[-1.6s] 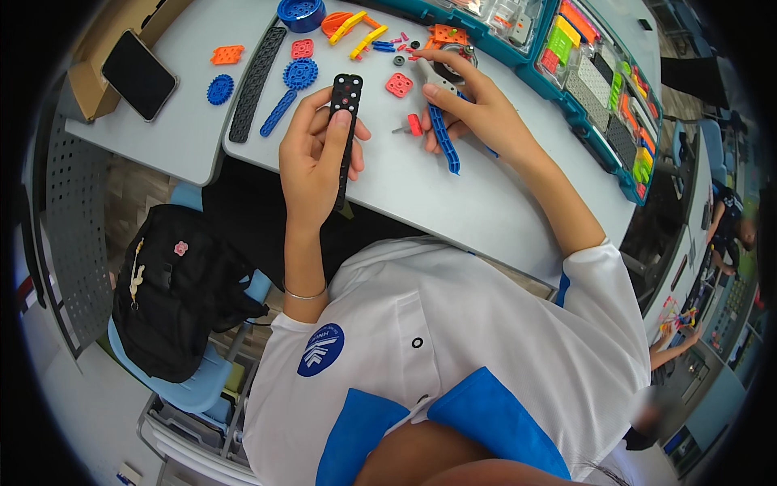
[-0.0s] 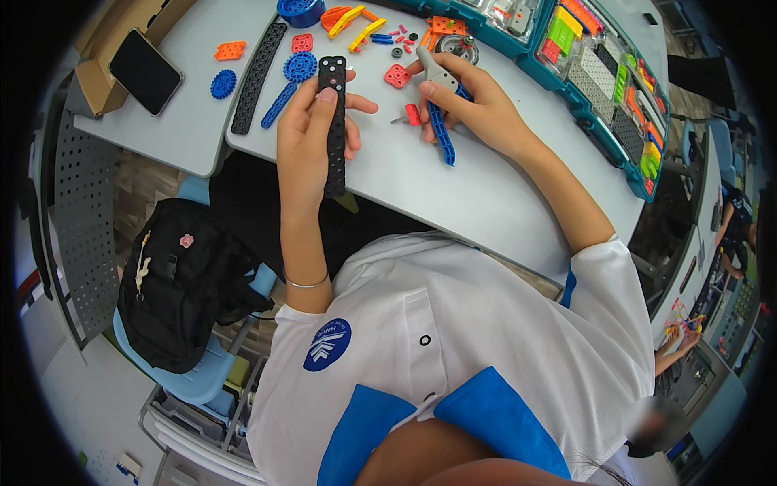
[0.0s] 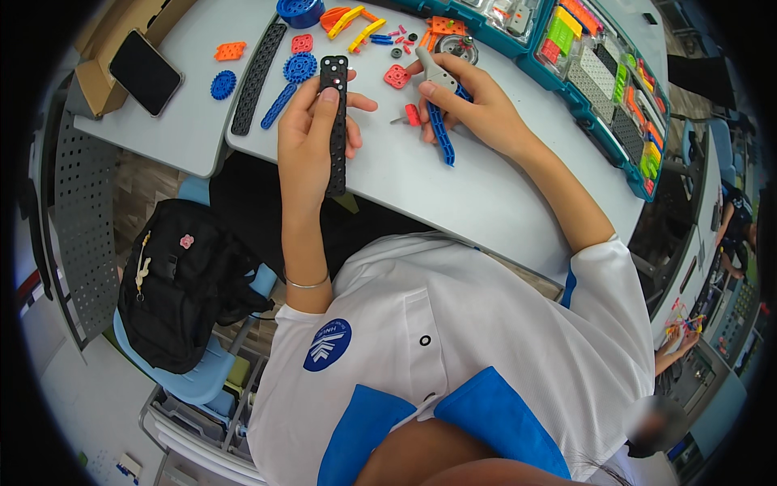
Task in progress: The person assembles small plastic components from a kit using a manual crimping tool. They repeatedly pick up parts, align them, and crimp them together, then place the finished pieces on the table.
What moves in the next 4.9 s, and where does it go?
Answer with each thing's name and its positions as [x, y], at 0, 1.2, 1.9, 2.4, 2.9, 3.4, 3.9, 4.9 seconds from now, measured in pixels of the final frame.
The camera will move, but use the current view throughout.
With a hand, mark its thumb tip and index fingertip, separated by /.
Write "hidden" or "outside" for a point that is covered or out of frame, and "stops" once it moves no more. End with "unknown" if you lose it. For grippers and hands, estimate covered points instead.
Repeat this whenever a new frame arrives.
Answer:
black perforated strip: [334, 122] [243, 73] [258, 58] [258, 57] [252, 72] stops
left hand: [332, 86]/[350, 73] [258, 74]/[233, 59] [274, 54]/[253, 39] [274, 62]/[254, 44] [302, 108]/[294, 104] [297, 86]/[291, 81] [421, 131]/[413, 100] [410, 128]/[398, 104]
right hand: [420, 90]/[413, 70] [423, 83]/[412, 68] [419, 85]/[412, 71] [420, 86]/[411, 71] [420, 86]/[412, 69] [420, 86]/[413, 68] [421, 85]/[418, 62] [414, 110]/[413, 85]

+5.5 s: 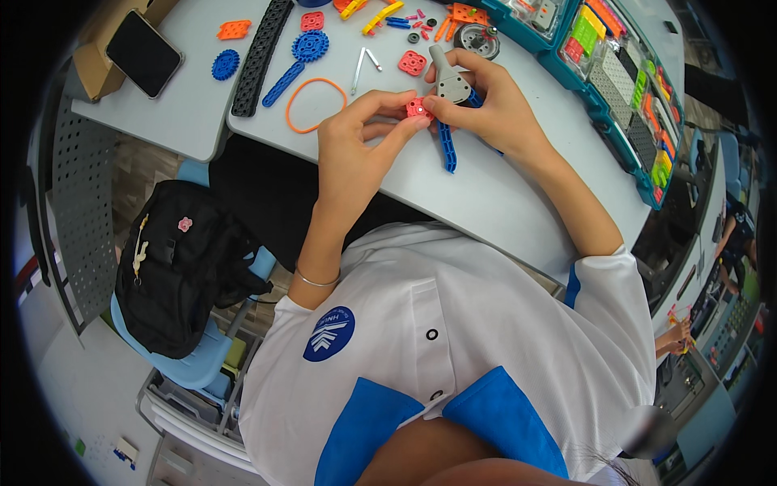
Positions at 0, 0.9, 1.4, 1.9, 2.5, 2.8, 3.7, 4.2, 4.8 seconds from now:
gray and blue crimping pliers: [454, 94] [460, 94] [455, 101] [457, 101] [463, 101] [465, 105] [465, 96] [408, 91] [411, 70]
red square block: [419, 109] [420, 107] [412, 112] [420, 129] [415, 114] [417, 113] [312, 97] [310, 105] [300, 57]
short metal shaft: hidden hidden hidden hidden [426, 112] [427, 115] [420, 93] [384, 99] [376, 85]
left hand: [423, 119]/[413, 95] [416, 117]/[415, 98] [412, 118]/[410, 104] [414, 135]/[418, 116] [428, 127]/[426, 92] [422, 124]/[425, 92] [315, 95]/[305, 81] [318, 102]/[304, 87] [300, 57]/[288, 43]
right hand: [426, 105]/[429, 81] [432, 106]/[433, 80] [431, 114]/[423, 83] [435, 118]/[427, 89] [435, 114]/[425, 82] [436, 119]/[421, 78] [430, 100]/[430, 81] [392, 97]/[398, 73] [399, 78]/[400, 49]

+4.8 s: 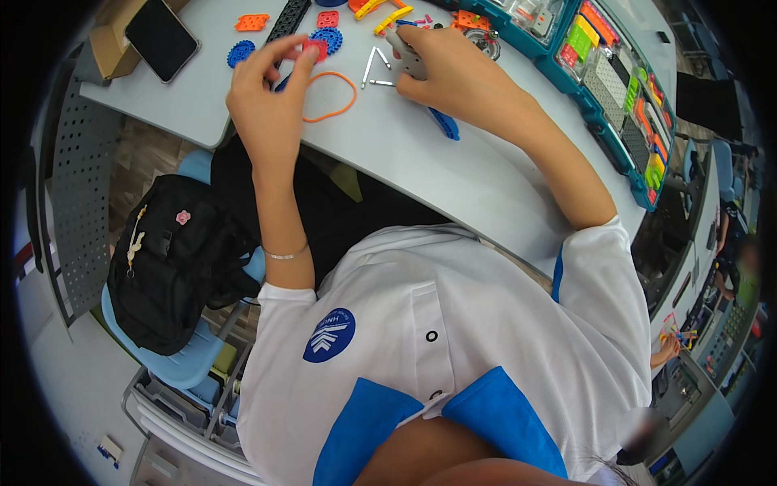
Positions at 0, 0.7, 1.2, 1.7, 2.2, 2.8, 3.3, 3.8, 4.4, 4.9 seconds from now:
gray and blue crimping pliers: [416, 70] [445, 158] [443, 156] [443, 156] [444, 156] [443, 156] [443, 155] [443, 155] [448, 143] [479, 111]
red square block: [316, 49] [332, 15] [325, 15] stops
red square block: [417, 61] [417, 61] [409, 50] [320, 11] [314, 14] [314, 17] [319, 10] [321, 10] stops
small dark gray gear: hidden hidden hidden hidden hidden hidden hidden hidden [426, 33] [434, 95]
left hand: [313, 52]/[302, 38] [340, 12]/[319, 5] [415, 57]/[387, 42] [341, 12]/[298, 22] [336, 12]/[295, 18] [329, 21]/[295, 20] [330, 18]/[300, 12] [413, 16]/outside [419, 29]/[420, 13] [416, 97]/[419, 78]
right hand: [404, 78]/[406, 51] [435, 176]/[418, 162] [432, 176]/[417, 163] [432, 175]/[417, 162] [432, 175]/[417, 162] [433, 175]/[417, 162] [432, 174]/[417, 161] [432, 176]/[416, 163] [434, 161]/[423, 147] [452, 104]/[445, 93]

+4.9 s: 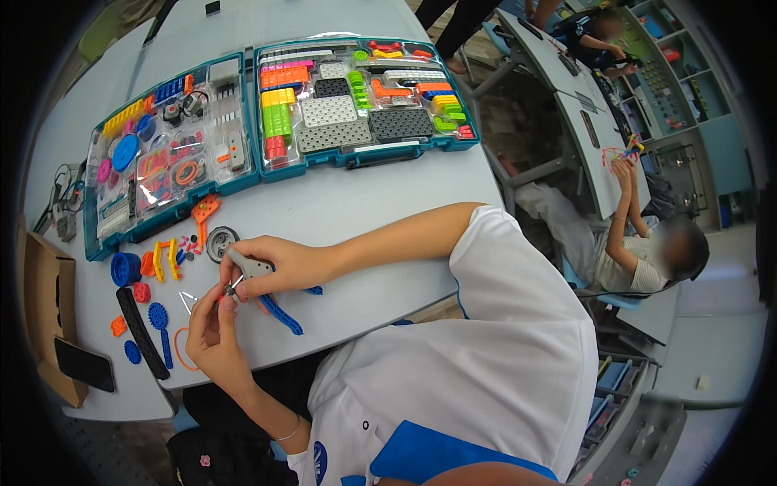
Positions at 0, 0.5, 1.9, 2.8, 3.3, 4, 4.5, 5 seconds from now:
gray and blue crimping pliers: [260, 272] [260, 277] [262, 252] [197, 228] [204, 264] [197, 211] [208, 228] [203, 268]
long metal shaft: [228, 293] [240, 303] [225, 300] [194, 313] [202, 314] [185, 317] [190, 305] [190, 305]
small dark gray gear: [231, 290] [240, 302] [231, 280] [195, 295] [204, 295] [196, 250] hidden hidden
small pink connector: [236, 298] [235, 311] [237, 270] [198, 249] hidden hidden hidden hidden
gray wheel with black tire: [222, 244] [222, 244] [222, 244] [222, 244] [222, 244] [222, 244] [202, 250] [198, 304]
left hand: [226, 300]/[217, 283] [236, 314]/[224, 296] [219, 319]/[221, 319] [195, 329]/[197, 330] [200, 331]/[199, 330] [196, 327]/[188, 331] [191, 320]/[180, 318] [208, 309]/[194, 291]
right hand: [239, 293]/[232, 285] [246, 297]/[244, 289] [241, 277]/[239, 268] [203, 242]/[201, 229] [209, 303]/[205, 284] [203, 238]/[199, 212] [218, 259]/[194, 233] [204, 304]/[175, 286]

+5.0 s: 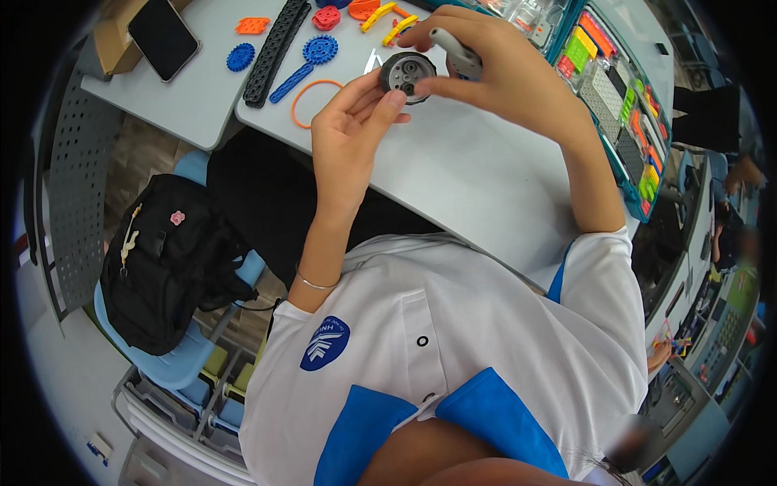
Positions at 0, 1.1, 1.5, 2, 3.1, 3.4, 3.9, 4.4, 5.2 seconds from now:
gray and blue crimping pliers: [467, 63] [484, 69] [468, 73] [486, 33] [479, 42] [478, 41] [476, 36] [488, 29] [468, 58]
gray wheel with black tire: [408, 78] outside outside outside outside outside outside stops
orange perforated plate: [468, 32] [468, 32] [468, 32] [468, 32] [456, 50] [455, 48] [453, 44] [431, 12] [415, 19]
small green pin: hidden hidden hidden hidden hidden hidden hidden [445, 14] [425, 33]
left hand: [402, 93]/[392, 67] outside outside outside outside outside outside [403, 6]/outside [427, 42]/[427, 22]
right hand: [424, 84]/[412, 42] [487, 104]/[488, 61] [463, 97]/[458, 59] [473, 44]/[477, 15] [463, 60]/[463, 33] [463, 59]/[463, 30] [463, 55]/[462, 27] [436, 41]/[442, 16] [455, 64]/[447, 53]

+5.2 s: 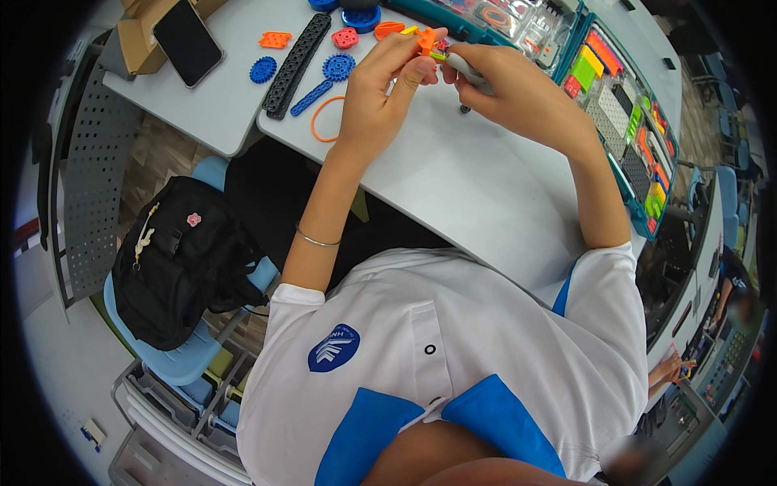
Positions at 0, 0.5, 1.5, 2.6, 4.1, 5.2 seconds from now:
gray and blue crimping pliers: [478, 79] [481, 87] [474, 96] [483, 81] [482, 70] [463, 72]
orange perforated plate: [427, 43] [439, 53] [433, 53] [380, 36] [372, 42] [238, 45]
small green pin: [438, 55] [445, 68] [434, 71] [454, 58] hidden hidden
left hand: [439, 65]/[440, 44] [446, 79]/[441, 52] [428, 67]/[442, 66] [376, 44]/[400, 35] [382, 48]/[385, 46] [244, 42]/[238, 31]
right hand: [466, 85]/[459, 74] [462, 92]/[461, 83] [436, 99]/[442, 109] [438, 82]/[447, 86] [457, 69]/[453, 51] [419, 67]/[425, 65]

